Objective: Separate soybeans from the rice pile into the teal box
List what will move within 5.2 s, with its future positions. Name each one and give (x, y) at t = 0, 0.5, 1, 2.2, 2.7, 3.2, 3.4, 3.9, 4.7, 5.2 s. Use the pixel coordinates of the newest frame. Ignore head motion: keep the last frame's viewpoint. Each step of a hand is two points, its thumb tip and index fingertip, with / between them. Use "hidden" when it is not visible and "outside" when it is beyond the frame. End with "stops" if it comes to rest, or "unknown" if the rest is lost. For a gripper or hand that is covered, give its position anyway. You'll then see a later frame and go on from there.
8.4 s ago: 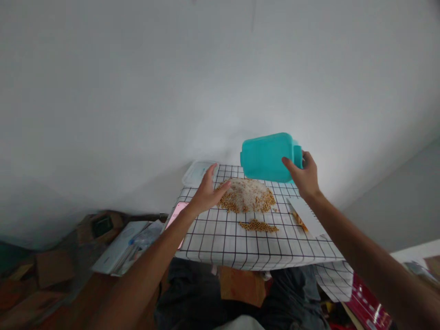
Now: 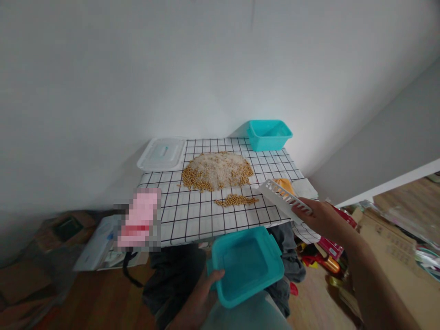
teal plastic box with side latches: (256, 284) (260, 286) hidden (248, 267) (250, 265) (246, 258) (246, 257) (247, 255) stops
white slotted plastic divider: (284, 200) (299, 201) (286, 237) (313, 217) (300, 208) (292, 199) (293, 203) (287, 208) (283, 221) (277, 226)
right hand: (295, 208)/(291, 207) (310, 214)/(303, 208) (301, 245)/(291, 239) (306, 220)/(301, 213) (306, 216)/(302, 211) (298, 210)/(296, 206) (299, 213)/(295, 206) (295, 217)/(291, 210) (290, 232)/(285, 223) (286, 237)/(279, 228)

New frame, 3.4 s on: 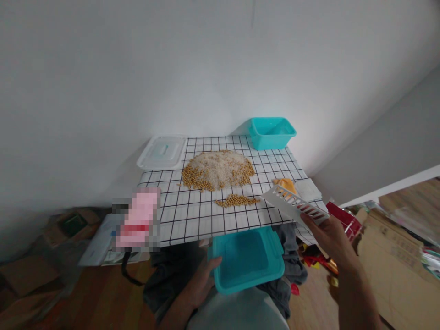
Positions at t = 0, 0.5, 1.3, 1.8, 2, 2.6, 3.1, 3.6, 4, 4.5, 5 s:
white slotted plastic divider: (296, 204) (289, 210) (285, 223) (279, 229) (276, 231) (275, 237) (284, 201) (281, 206) (279, 212) (276, 220) (272, 227)
right hand: (302, 215)/(298, 207) (298, 220)/(293, 211) (292, 235)/(287, 225) (288, 240)/(281, 230) (286, 243)/(279, 234) (286, 247)/(277, 239) (292, 211)/(290, 204) (289, 216)/(286, 209) (289, 220)/(284, 216) (285, 231)/(280, 224) (284, 238)/(277, 228)

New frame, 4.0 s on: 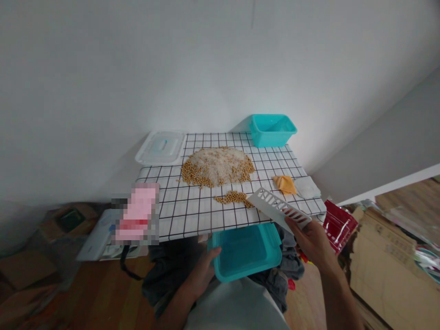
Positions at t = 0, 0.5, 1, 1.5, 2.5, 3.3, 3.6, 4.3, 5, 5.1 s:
white slotted plastic divider: (278, 209) (276, 217) (272, 223) (270, 229) (261, 219) (274, 218) (277, 192) (268, 201) (266, 216) (266, 217)
left hand: (220, 248)/(226, 241) (221, 247)/(226, 240) (222, 251)/(224, 241) (222, 250)/(225, 239) (219, 247)/(222, 235) (218, 249)/(220, 235) stops
right hand: (289, 217)/(283, 213) (285, 228)/(280, 221) (283, 235)/(276, 225) (282, 239)/(275, 229) (273, 225)/(268, 222) (284, 226)/(279, 218) (286, 198)/(283, 191) (277, 209)/(275, 205) (276, 224)/(273, 217) (276, 225)/(272, 219)

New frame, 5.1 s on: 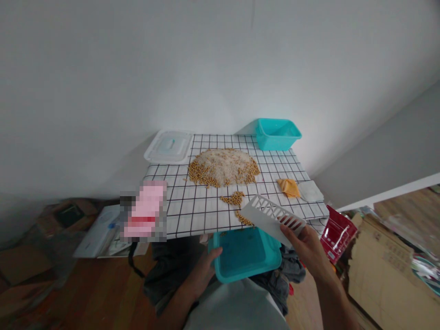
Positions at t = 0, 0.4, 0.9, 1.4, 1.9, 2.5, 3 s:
white slotted plastic divider: (272, 218) (273, 224) (280, 200) (263, 186) (261, 194) (268, 209) (264, 222)
small pile of soybeans: (236, 203) (235, 203) (233, 199) (233, 199) (234, 200) (237, 207) (233, 216)
right hand: (282, 226)/(278, 220) (283, 232)/(278, 225) (290, 211)/(285, 204) (273, 191)/(268, 186) (271, 198)/(264, 193) (277, 216)/(272, 210) (272, 231)/(268, 224)

